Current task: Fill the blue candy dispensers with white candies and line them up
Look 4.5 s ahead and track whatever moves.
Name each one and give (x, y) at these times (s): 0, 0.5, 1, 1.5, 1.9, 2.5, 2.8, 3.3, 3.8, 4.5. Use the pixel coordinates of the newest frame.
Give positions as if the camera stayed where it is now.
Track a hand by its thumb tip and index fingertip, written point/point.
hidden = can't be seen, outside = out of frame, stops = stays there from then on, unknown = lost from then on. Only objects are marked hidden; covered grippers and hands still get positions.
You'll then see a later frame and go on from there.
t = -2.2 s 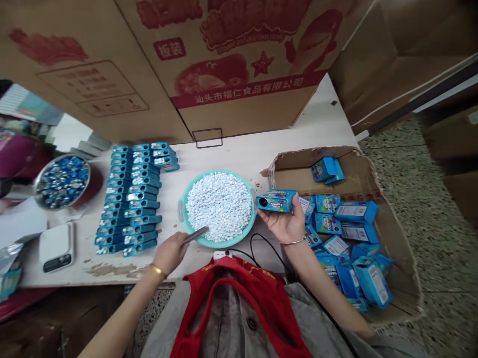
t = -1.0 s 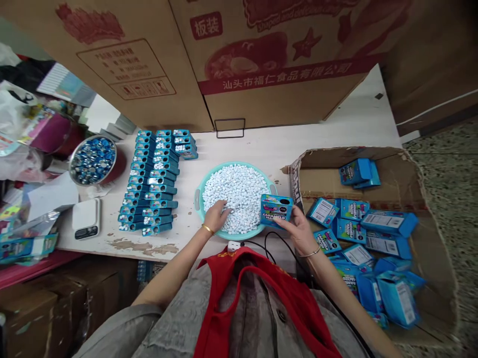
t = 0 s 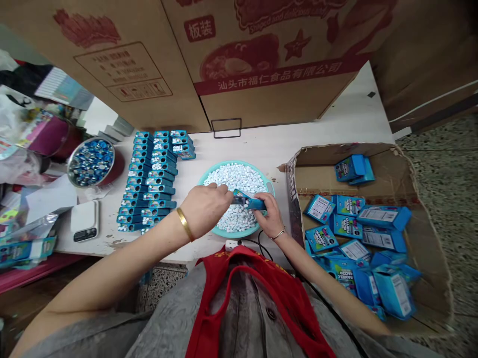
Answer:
narrow metal scoop: (235, 200) (225, 199) (226, 196) (226, 196) (204, 200) (224, 201) (227, 200) (229, 197) (222, 200) (229, 201)
blue candy dispenser: (249, 201) (258, 193) (261, 192) (235, 197) (254, 189) (260, 192) (253, 197) (245, 200) (254, 196) (252, 199)
left hand: (221, 200)/(225, 204) (223, 205)/(224, 202) (216, 205)/(218, 201) (210, 199)/(220, 202) (191, 203)/(197, 203) (219, 207)/(220, 202) (217, 207)/(219, 201) (213, 201)/(215, 202) (223, 206)/(226, 202) (217, 208)/(219, 202)
right hand: (258, 209)/(255, 199) (257, 201)/(262, 192) (262, 203)/(264, 191) (246, 210)/(239, 195) (254, 199)/(257, 189) (258, 200)/(265, 191) (259, 206)/(256, 195) (252, 208)/(249, 197) (253, 203)/(258, 194) (257, 208)/(255, 197)

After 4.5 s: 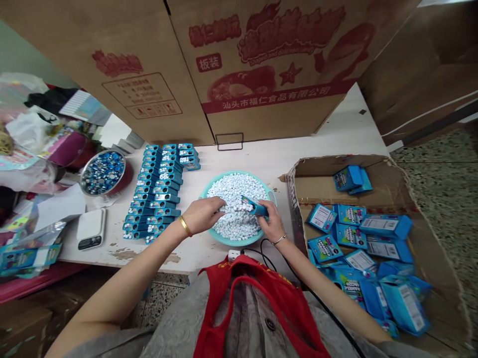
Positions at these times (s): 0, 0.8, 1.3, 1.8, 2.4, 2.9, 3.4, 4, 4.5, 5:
narrow metal scoop: (234, 207) (251, 191) (195, 158) (201, 180) (231, 212) (230, 214) (237, 207) (235, 208) (219, 210) (231, 206)
blue candy dispenser: (255, 207) (246, 199) (192, 165) stops
blue candy dispenser: (321, 218) (321, 218) (314, 215) (337, 192) (275, 226) (268, 217) (257, 207) (250, 208) (256, 204) (266, 201)
left hand: (222, 213)/(224, 209) (234, 201)/(239, 191) (188, 167)/(189, 160) (196, 186)/(195, 182) (231, 219)/(231, 215) (231, 215)/(230, 211) (225, 213)/(226, 208) (224, 210)/(224, 211) (217, 214)/(218, 212) (224, 213)/(225, 208)
right hand: (260, 215)/(258, 204) (256, 206)/(261, 193) (311, 223)/(313, 204) (357, 194)/(336, 185) (290, 230)/(285, 215) (272, 222)/(273, 211) (262, 217)/(258, 205) (259, 217)/(253, 206) (262, 213)/(259, 202) (269, 211)/(269, 199)

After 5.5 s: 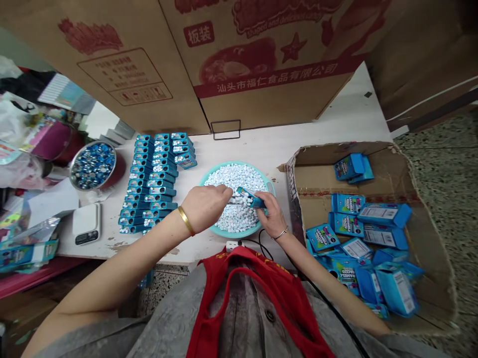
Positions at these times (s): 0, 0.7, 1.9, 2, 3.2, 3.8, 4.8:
narrow metal scoop: (237, 199) (222, 202) (225, 190) (213, 192) (238, 202) (224, 206) (230, 186)
blue candy dispenser: (252, 198) (259, 196) (252, 199) (255, 197) (249, 202) (265, 199) (241, 199)
left hand: (222, 202)/(225, 199) (220, 207)/(221, 205) (210, 198)/(210, 196) (204, 198)/(203, 196) (222, 205)/(224, 208) (224, 210)/(224, 207) (222, 206)/(223, 187)
right hand: (260, 208)/(254, 196) (263, 205)/(262, 193) (259, 207)/(254, 195) (261, 206)/(257, 194) (255, 211)/(250, 199) (267, 208)/(268, 196) (249, 207)/(244, 194)

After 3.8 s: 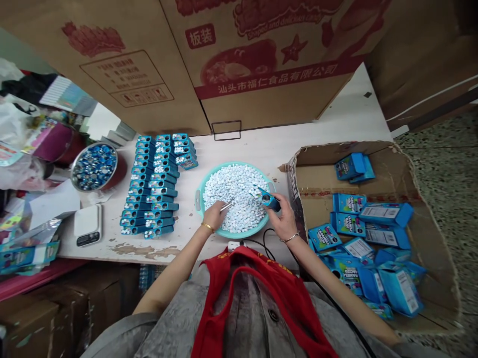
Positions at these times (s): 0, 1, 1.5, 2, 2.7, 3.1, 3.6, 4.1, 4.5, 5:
narrow metal scoop: (226, 206) (232, 186) (232, 173) (192, 152) (195, 177) (223, 215) (228, 201) (232, 198) (236, 196) (213, 203)
blue candy dispenser: (267, 199) (242, 199) (219, 172) (197, 160) (185, 167) stops
blue candy dispenser: (350, 167) (350, 167) (351, 155) (318, 167) (287, 183) (258, 184) (253, 188) (264, 194) (251, 197) (259, 193)
left hand: (225, 210)/(225, 207) (224, 206)/(225, 187) (219, 175)/(225, 166) (190, 163)/(191, 156) (189, 185)/(191, 182) (221, 220)/(223, 219) (230, 207)/(231, 203) (224, 206)/(225, 200) (225, 199)/(229, 195) (206, 208)/(207, 206)
right hand: (268, 207)/(269, 196) (251, 207)/(246, 194) (346, 158)/(360, 156) (318, 169)/(332, 165) (294, 186)/(289, 181) (263, 184)/(261, 181) (257, 193)/(260, 185) (269, 203)/(269, 193) (259, 205)/(256, 195) (264, 202)/(265, 192)

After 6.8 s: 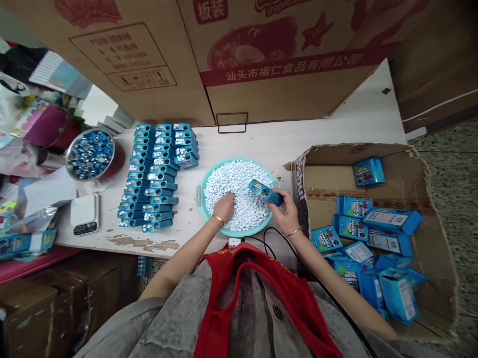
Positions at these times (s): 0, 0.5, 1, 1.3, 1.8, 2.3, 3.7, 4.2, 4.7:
narrow metal scoop: (232, 197) (236, 197) (245, 197) (219, 203) (235, 198) (245, 201) (188, 162) (208, 210) hidden
blue candy dispenser: (266, 193) (268, 195) (259, 197) (271, 193) (277, 191) (258, 202) (188, 169) stops
blue candy dispenser: (326, 240) (326, 240) (326, 240) (326, 240) (326, 240) (326, 240) (321, 228) (318, 202) (248, 202)
left hand: (231, 204)/(234, 200) (226, 204)/(229, 198) (231, 199)/(232, 201) (212, 207)/(215, 205) (227, 206)/(230, 200) (228, 205)/(241, 194) (182, 172)/(181, 166) (202, 216)/(204, 211) (236, 207)/(238, 202)
right hand: (269, 203)/(273, 192) (273, 204)/(273, 194) (264, 207)/(263, 196) (274, 203)/(276, 192) (277, 202)/(285, 193) (266, 210)/(265, 200) (311, 229)/(324, 231) (328, 197)/(324, 191) (255, 192)/(252, 193)

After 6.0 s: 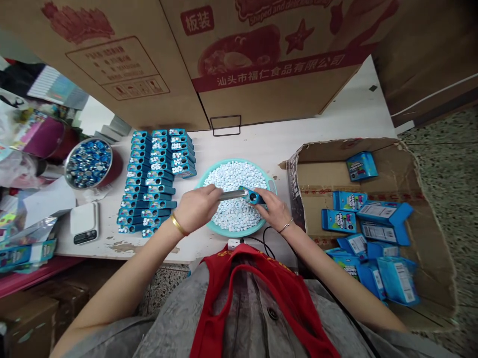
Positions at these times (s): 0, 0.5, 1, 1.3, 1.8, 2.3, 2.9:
narrow metal scoop: (230, 195) (231, 200) (237, 199) (243, 199) (224, 201) (228, 197) (240, 200)
blue candy dispenser: (252, 196) (262, 191) (254, 196) (250, 199) (260, 197) (262, 195) (248, 200)
left hand: (216, 201)/(219, 196) (233, 205)/(236, 200) (225, 206)/(228, 200) (231, 201)/(231, 204) (222, 206)/(224, 203) (220, 206)/(223, 199) (228, 204)/(229, 206)
right hand: (255, 203)/(252, 191) (263, 200)/(266, 187) (257, 205)/(254, 193) (254, 207)/(250, 194) (261, 205)/(260, 191) (263, 203)/(263, 190) (252, 208)/(248, 196)

